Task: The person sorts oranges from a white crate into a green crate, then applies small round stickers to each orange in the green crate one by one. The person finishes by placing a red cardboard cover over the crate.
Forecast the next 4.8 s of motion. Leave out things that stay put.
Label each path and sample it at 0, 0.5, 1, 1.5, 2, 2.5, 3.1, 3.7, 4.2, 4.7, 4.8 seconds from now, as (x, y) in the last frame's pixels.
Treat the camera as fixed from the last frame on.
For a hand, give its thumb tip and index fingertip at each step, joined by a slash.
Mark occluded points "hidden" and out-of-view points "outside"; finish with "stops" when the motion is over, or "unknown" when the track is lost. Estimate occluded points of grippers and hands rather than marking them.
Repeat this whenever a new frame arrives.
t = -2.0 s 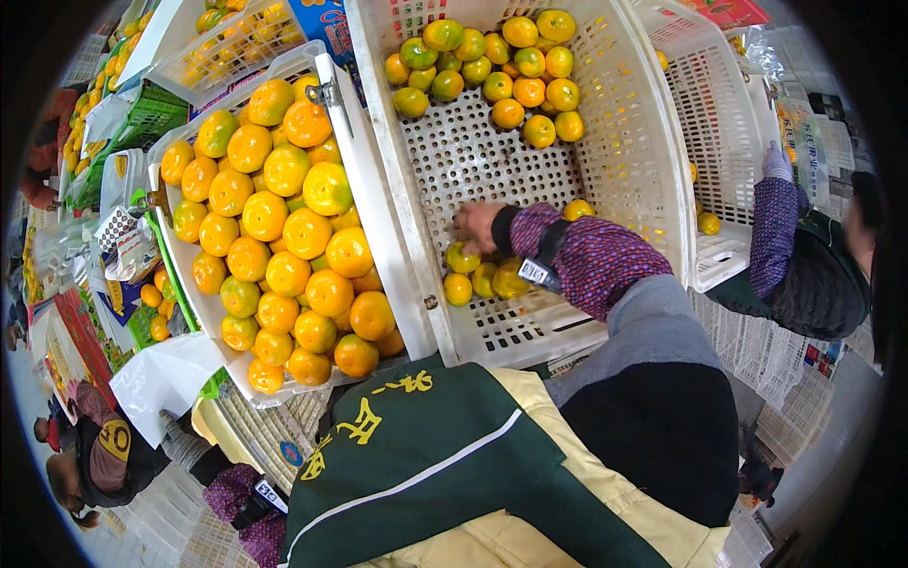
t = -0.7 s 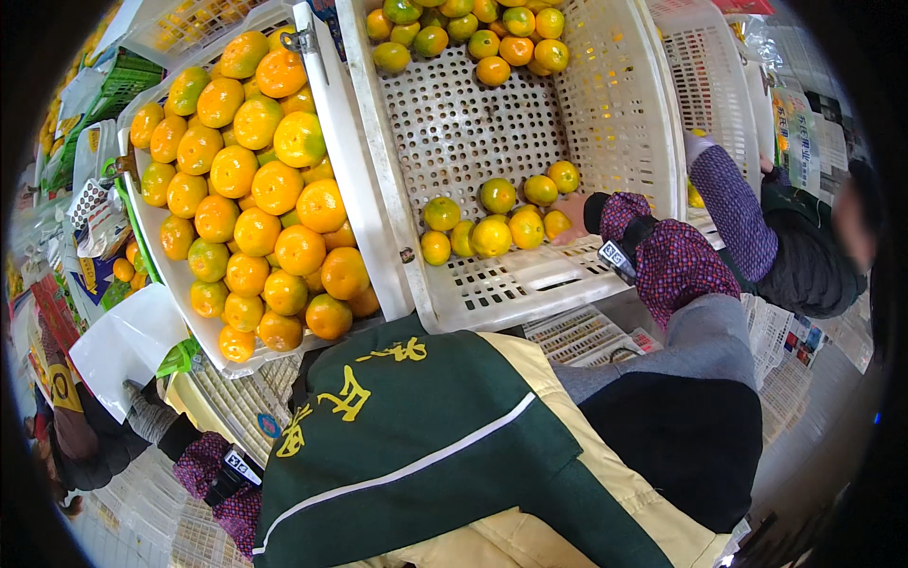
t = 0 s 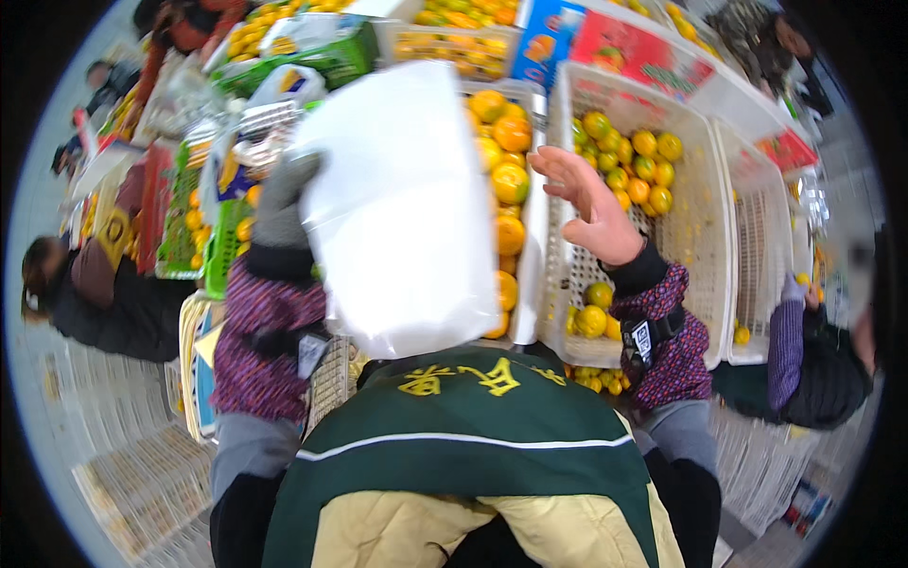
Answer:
nearly empty white sticker backing sheet: (400, 210) (425, 161) (416, 185) (467, 151) (466, 203) (457, 284) (466, 298) (461, 285) (316, 323) (281, 266) (295, 252)
small dark sticker: hidden (461, 248) (451, 260) (383, 192) (385, 232) (411, 256) (484, 204) (525, 178) (493, 179) (443, 183) (443, 183)
left hand: (300, 163)/(323, 138) (315, 161)/(327, 133) (325, 151)/(335, 140) (396, 201)/(362, 139) (399, 228)/(404, 194) (403, 248)/(408, 243) (425, 262)/(430, 265) (348, 249)/(374, 265) (252, 354)/(232, 345) (211, 262)/(211, 260) (223, 247)/(224, 244)
right hand: (559, 225)/(546, 153) (456, 201)/(464, 185) (442, 220)/(432, 215) (424, 169)/(418, 159) (443, 282)/(452, 261) (429, 255)/(434, 245) (440, 275)/(430, 232) (526, 170)/(531, 149) (488, 196)/(489, 187) (262, 440)/(219, 427) (172, 480)/(141, 463)

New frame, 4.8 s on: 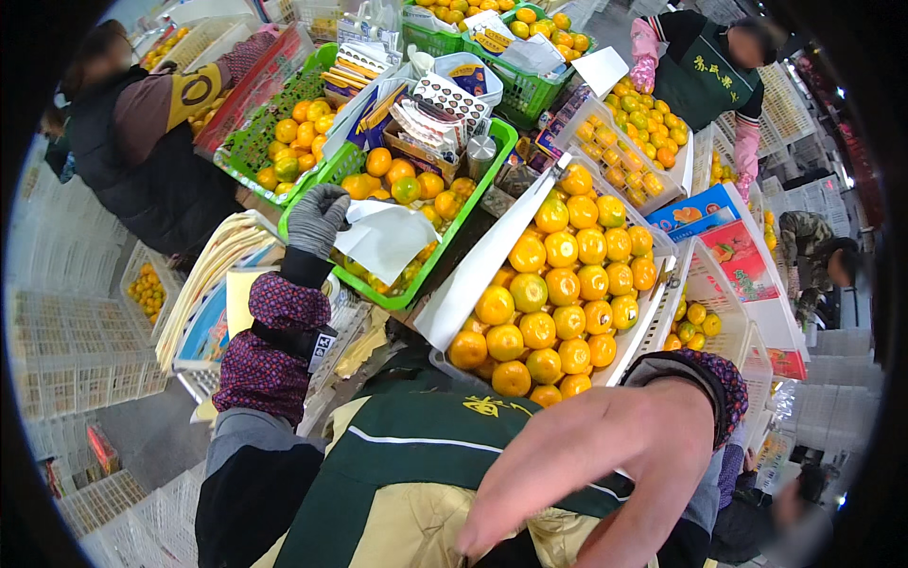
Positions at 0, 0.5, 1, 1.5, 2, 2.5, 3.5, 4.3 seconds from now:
nearly empty white sticker backing sheet: (386, 239) (384, 203) (386, 206) (380, 195) stops
sheet of dark teardrop stickers: (451, 97) (450, 99) (447, 100) (421, 126) (586, 256) (637, 378) (615, 336) (607, 361)
left hand: (344, 198)/(344, 194) (352, 249)/(354, 233) (351, 254)/(353, 241) (339, 158)/(413, 183) (545, 235)/(556, 211) (648, 330)/(652, 314) (556, 334)/(563, 309) (541, 321)/(543, 309)
right hand: outside (474, 100)/(494, 104) (469, 107)/(485, 109) (519, 150)/(499, 144) (653, 307)/(646, 275) (660, 391)/(667, 358) (644, 378)/(647, 355) (663, 373)/(667, 364)

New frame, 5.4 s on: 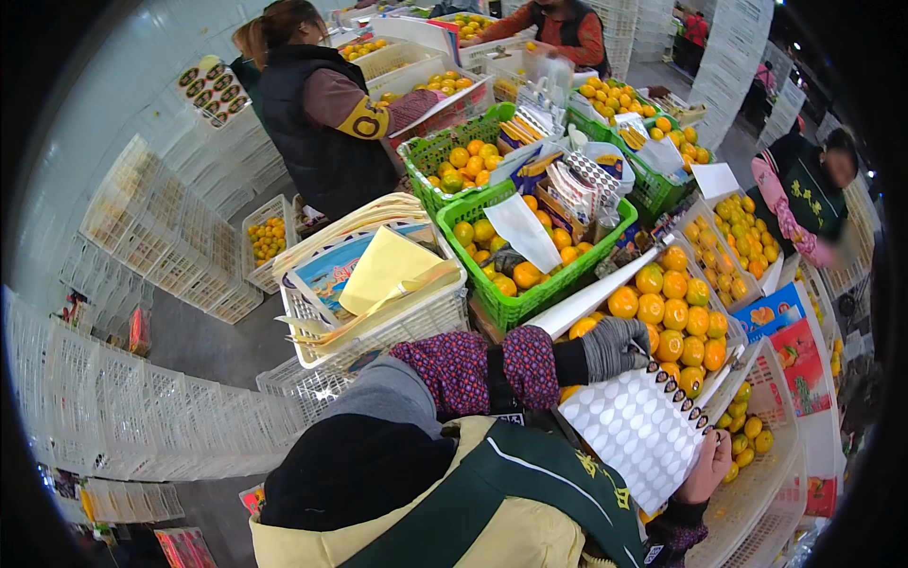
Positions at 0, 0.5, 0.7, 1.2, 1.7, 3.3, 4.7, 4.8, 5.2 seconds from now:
sheet of dark teardrop stickers: (636, 430) (630, 410) (630, 409) (611, 411) (591, 405) (557, 364) (555, 378) (555, 376) (537, 362)
small dark sticker: hidden hidden hidden hidden hidden hidden (601, 370) (612, 377) (642, 396)
left hand: (646, 366)/(641, 353) (615, 341)/(615, 336) (616, 334)/(621, 327) (607, 339)/(611, 332) (590, 342)/(592, 336) (539, 306)/(540, 300) (549, 321)/(550, 315) (543, 317)/(543, 311) (516, 299)/(516, 292)
right hand: (710, 432)/(704, 441) (701, 409)/(695, 410) (698, 411)/(695, 409) (702, 413)/(719, 402) (672, 410)/(692, 387) (658, 348)/(659, 345) (617, 370)/(621, 370) (643, 368)/(644, 369) (647, 395)/(654, 394)

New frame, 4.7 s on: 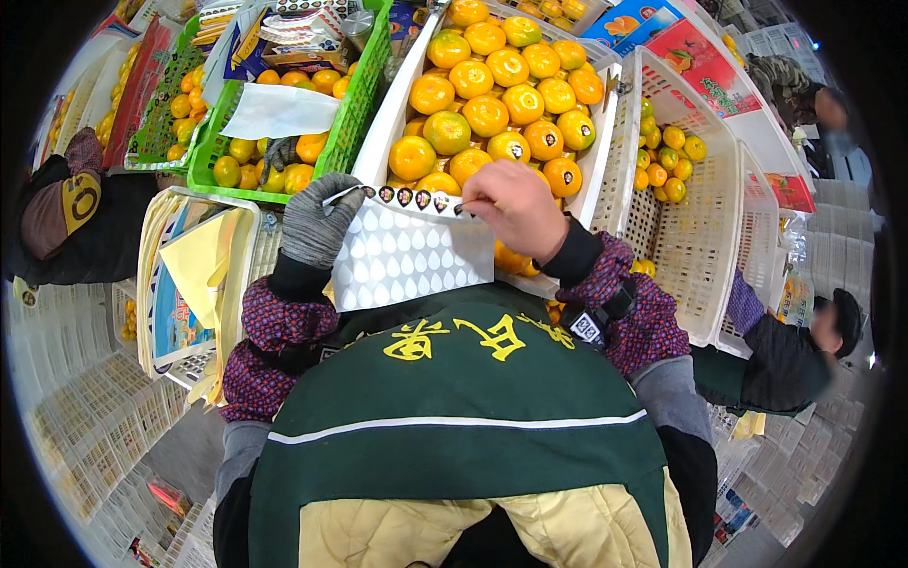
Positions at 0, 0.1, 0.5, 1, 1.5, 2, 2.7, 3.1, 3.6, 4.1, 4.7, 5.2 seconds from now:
sheet of dark teardrop stickers: (414, 248) (414, 245) (387, 240) (392, 245) (419, 248) (405, 249) (393, 238) (399, 236) (334, 258) (350, 263) (398, 248) (407, 262)
small dark sticker: (460, 209) (481, 202) (535, 188) hidden hidden hidden hidden hidden hidden hidden hidden hidden
small dark sticker: hidden hidden hidden hidden (443, 193) (449, 159) (456, 129) (489, 113) stops
small dark sticker: hidden hidden hidden hidden hidden hidden hidden (393, 177) (453, 128) stops
left hand: (359, 196)/(356, 187) (350, 196)/(346, 188) (312, 198)/(307, 190) (322, 201)/(318, 192) (378, 195)/(371, 187) (346, 205)/(341, 202) (340, 197)/(331, 194) (373, 183)/(363, 176) (263, 226)/(261, 222) (286, 231)/(284, 228) (363, 184)/(350, 176) (375, 186)/(368, 189)
right hand: (479, 196)/(484, 194) (513, 172)/(515, 172) (541, 184)/(548, 178) (502, 199)/(505, 190) (446, 205)/(449, 187) (482, 126)/(489, 124) (456, 120)/(460, 103) (402, 178)/(401, 164) (478, 151)/(481, 147) (421, 152)/(416, 138) (382, 182)/(380, 167) (403, 190)/(394, 150)

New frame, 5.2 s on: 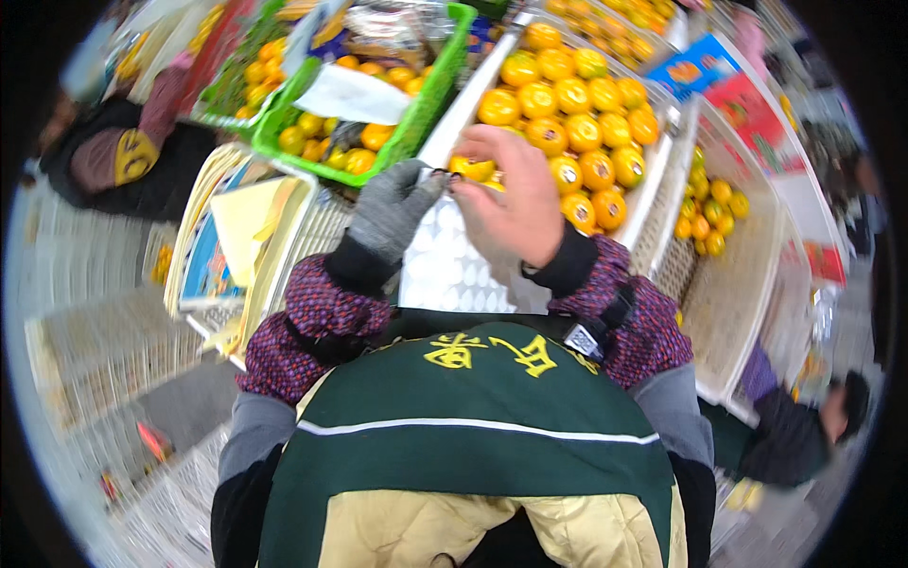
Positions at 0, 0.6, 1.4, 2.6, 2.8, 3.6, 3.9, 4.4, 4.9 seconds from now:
sheet of dark teardrop stickers: (454, 256) (406, 268) (439, 295) (395, 270) (459, 278) (469, 224) (473, 228) (476, 246) (460, 268)
left hand: (439, 180)/(431, 182) (357, 197)/(361, 189) (417, 234)/(422, 224) (334, 222)/(344, 213) (359, 261)/(384, 239) (395, 261)/(405, 222) (398, 246)/(407, 216) (399, 236)/(400, 213) (393, 223)/(389, 210)
right hand: (464, 188)/(464, 150) (599, 247)/(613, 235) (519, 249)/(529, 231) (528, 240)/(552, 218) (547, 253)/(526, 230) (536, 285)/(537, 249) (544, 268)/(540, 243) (549, 255)/(556, 249) (554, 256)/(560, 274)

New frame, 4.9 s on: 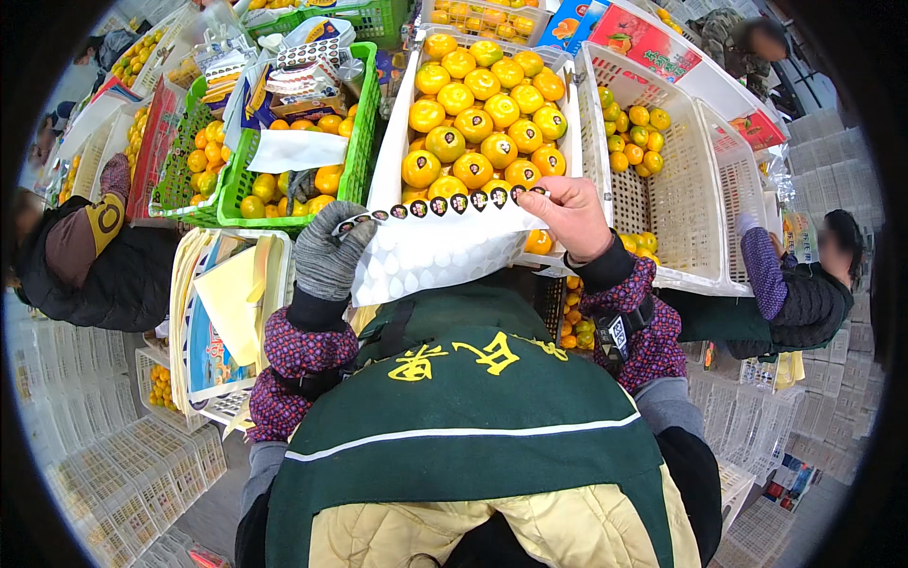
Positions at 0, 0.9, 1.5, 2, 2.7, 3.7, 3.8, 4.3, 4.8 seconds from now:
sheet of dark teardrop stickers: (443, 241) (367, 295) (358, 303) (379, 259) (435, 250) (433, 213) (431, 205) (421, 197) (408, 191)
left hand: (371, 228)/(364, 218) (307, 296)/(301, 290) (298, 312)/(292, 308) (321, 258)/(313, 254) (368, 239)/(360, 233) (371, 212)/(359, 209) (370, 205)/(360, 202) (373, 184)/(363, 182) (350, 188)/(341, 188)
right hand: (517, 197)/(528, 213) (455, 188)/(458, 182) (423, 209)/(420, 198) (419, 191)/(407, 175) (477, 174)/(475, 171) (480, 74)/(484, 55) (479, 71)/(480, 57) (428, 155)/(423, 144) (446, 106)/(448, 104)

